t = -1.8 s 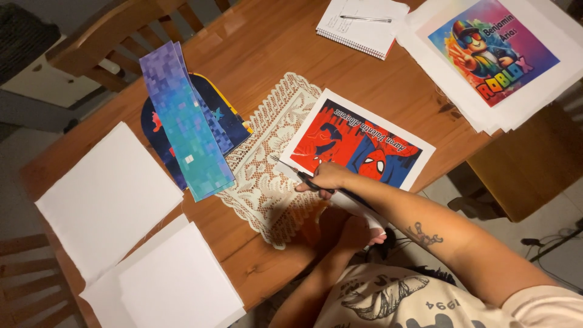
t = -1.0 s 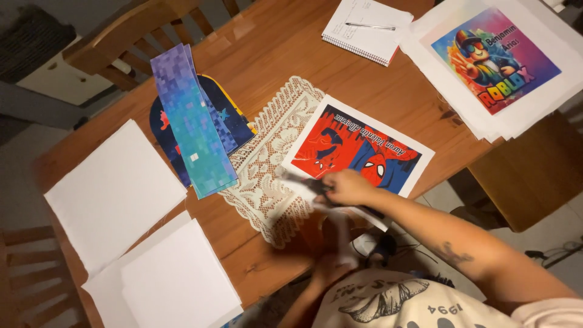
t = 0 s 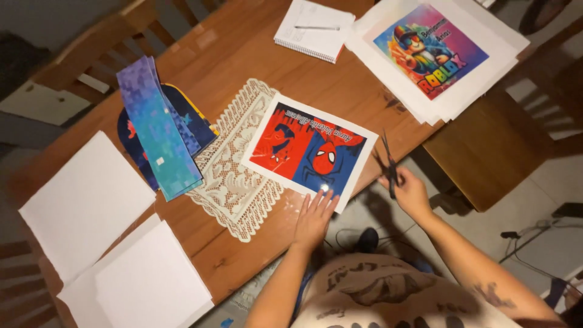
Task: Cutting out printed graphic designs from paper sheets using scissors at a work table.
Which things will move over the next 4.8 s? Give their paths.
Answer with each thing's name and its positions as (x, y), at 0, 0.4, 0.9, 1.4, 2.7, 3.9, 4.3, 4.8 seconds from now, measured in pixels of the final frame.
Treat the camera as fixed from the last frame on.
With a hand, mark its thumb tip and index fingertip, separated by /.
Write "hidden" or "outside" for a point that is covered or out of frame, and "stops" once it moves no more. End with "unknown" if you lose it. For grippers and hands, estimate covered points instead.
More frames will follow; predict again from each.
black scissors with red accents: (390, 169) (395, 188) (362, 187) (342, 196) (352, 202) (357, 210) (367, 192) (414, 151)
Spider-Man printed sheet: (309, 151) (314, 158) (308, 177) (322, 210) (327, 216) (327, 225) (329, 219) (344, 200)
left hand: (331, 215)/(339, 198) (330, 203)/(330, 200) (312, 192)/(318, 185) (318, 201)/(327, 195) (313, 206)/(312, 208) (324, 222)/(318, 221) (325, 218)/(324, 214) (310, 216)/(308, 208)
right hand: (381, 181)/(392, 177) (387, 205)/(394, 203) (369, 220)/(384, 201) (350, 230)/(378, 209) (367, 231)/(402, 215) (378, 231)/(413, 215) (371, 226)/(407, 210) (388, 186)/(393, 173)

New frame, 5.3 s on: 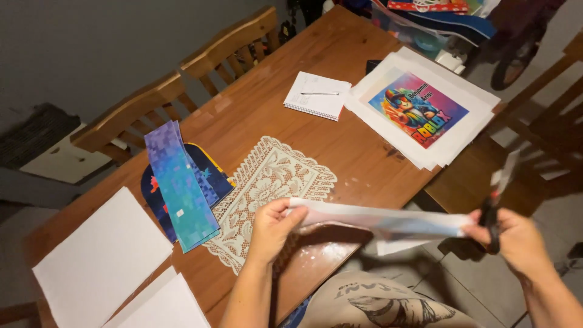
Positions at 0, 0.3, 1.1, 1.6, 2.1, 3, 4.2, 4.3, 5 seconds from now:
black scissors with red accents: (495, 199) (431, 235) (383, 248) (391, 251) (396, 255) (391, 257) (389, 256) (388, 251) (473, 190)
Spider-Man printed sheet: (383, 223) (352, 242) (359, 263) (361, 270) (356, 272) (360, 276) (366, 279) (366, 278) (387, 239)
left hand: (306, 212)/(307, 205) (347, 235)/(349, 230) (356, 251)/(361, 247) (358, 256)/(364, 254) (355, 264)/(363, 256) (362, 268)/(361, 267) (370, 270)/(363, 272) (370, 270)/(361, 272) (329, 255)/(326, 255)
right hand: (464, 227)/(470, 219) (426, 269)/(433, 243) (393, 283)/(423, 261) (409, 283)/(438, 263) (415, 287)/(447, 264) (412, 290)/(444, 264) (411, 286)/(442, 259) (406, 276)/(442, 256) (438, 224)/(446, 221)

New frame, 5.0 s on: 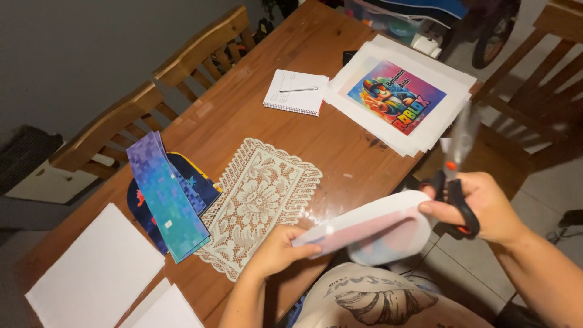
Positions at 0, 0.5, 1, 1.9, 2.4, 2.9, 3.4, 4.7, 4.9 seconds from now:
black scissors with red accents: (452, 171) (416, 215) (379, 239) (388, 242) (386, 245) (386, 245) (384, 249) (398, 199) (467, 166)
Spider-Man printed sheet: (373, 228) (340, 239) (359, 263) (366, 270) (366, 275) (368, 279) (368, 280) (362, 250) (384, 234)
left hand: (319, 250)/(316, 250) (330, 227)/(339, 224) (356, 244)/(363, 247) (353, 258)/(353, 256) (356, 261)/(351, 261) (359, 266)/(353, 270) (358, 267)/(347, 273) (338, 267)/(332, 255) (314, 252)/(312, 248)
right hand: (421, 208)/(429, 205) (417, 251)/(441, 234) (394, 280)/(420, 247) (408, 271)/(434, 249) (406, 275)/(437, 248) (406, 264)/(439, 247) (405, 282)/(438, 253) (389, 236)/(399, 234) (434, 204)/(442, 199)

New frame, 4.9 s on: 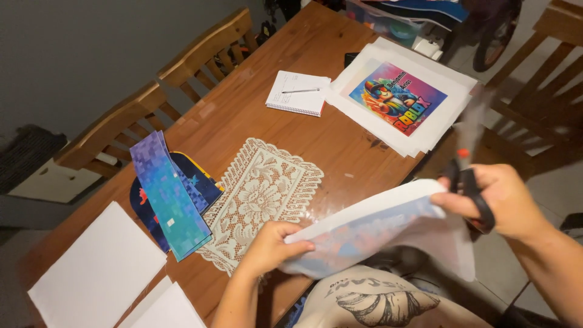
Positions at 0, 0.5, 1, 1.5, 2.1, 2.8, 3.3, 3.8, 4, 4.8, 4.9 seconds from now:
black scissors with red accents: (465, 162) (544, 156) (435, 204) (376, 236) (377, 239) (382, 246) (380, 248) (381, 242) (382, 245) (384, 239) (380, 224)
Spider-Man printed sheet: (383, 230) (391, 215) (331, 237) (330, 268) (341, 271) (342, 273) (344, 280) (348, 276) (351, 274) (334, 246) (319, 237)
left hand: (314, 248)/(311, 244) (297, 224)/(297, 224) (325, 225)/(327, 220) (348, 241)/(354, 240) (345, 251)/(359, 244) (346, 263)/(345, 261) (353, 266)/(342, 271) (357, 261)/(345, 273) (360, 260)/(350, 269) (303, 215)/(307, 214) (267, 196)/(271, 194)
right hand: (432, 200)/(441, 195) (493, 185)/(496, 182) (436, 237)/(448, 227) (387, 276)/(413, 244) (393, 273)/(427, 250) (401, 280)/(434, 252) (402, 279)/(434, 250) (398, 261)/(426, 245) (397, 272)/(429, 253) (378, 256)/(378, 246) (386, 238)/(384, 230)

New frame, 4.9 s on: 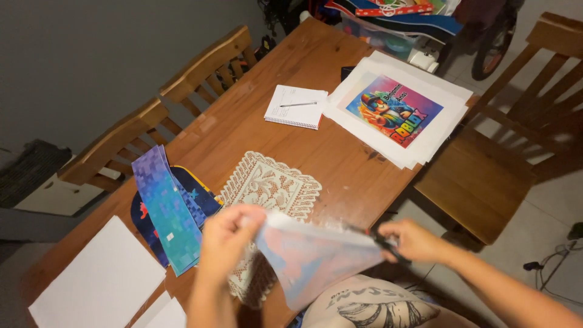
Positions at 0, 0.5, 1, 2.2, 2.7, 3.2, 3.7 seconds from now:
black scissors with red accents: (378, 240) (367, 171) (351, 194) (416, 275) (437, 299) (428, 313) (426, 294)
Spider-Man printed sheet: (314, 255) (288, 170) (295, 204) (251, 151) stops
left hand: (262, 215)/(266, 213) (226, 219)/(232, 219) (285, 258)/(283, 251) (267, 170)/(261, 156) (230, 141)/(230, 136) (221, 132)/(223, 134) (343, 214)/(345, 212)
right hand: (384, 255)/(381, 247) (366, 172)/(366, 165) (367, 201)/(361, 191) (421, 286)/(429, 282) (444, 299)/(436, 298) outside/(441, 318) (427, 315)/(435, 295)

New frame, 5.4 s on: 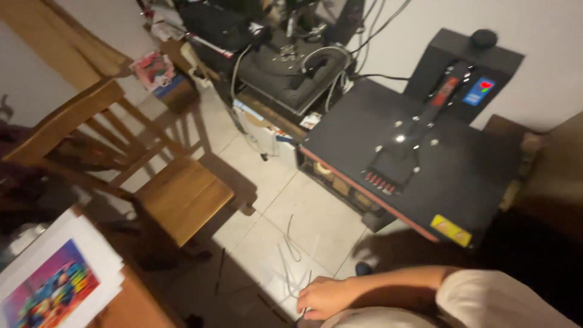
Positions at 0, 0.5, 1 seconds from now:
right hand: (308, 317)/(299, 314) (400, 252)/(395, 251) (443, 180)/(438, 186)

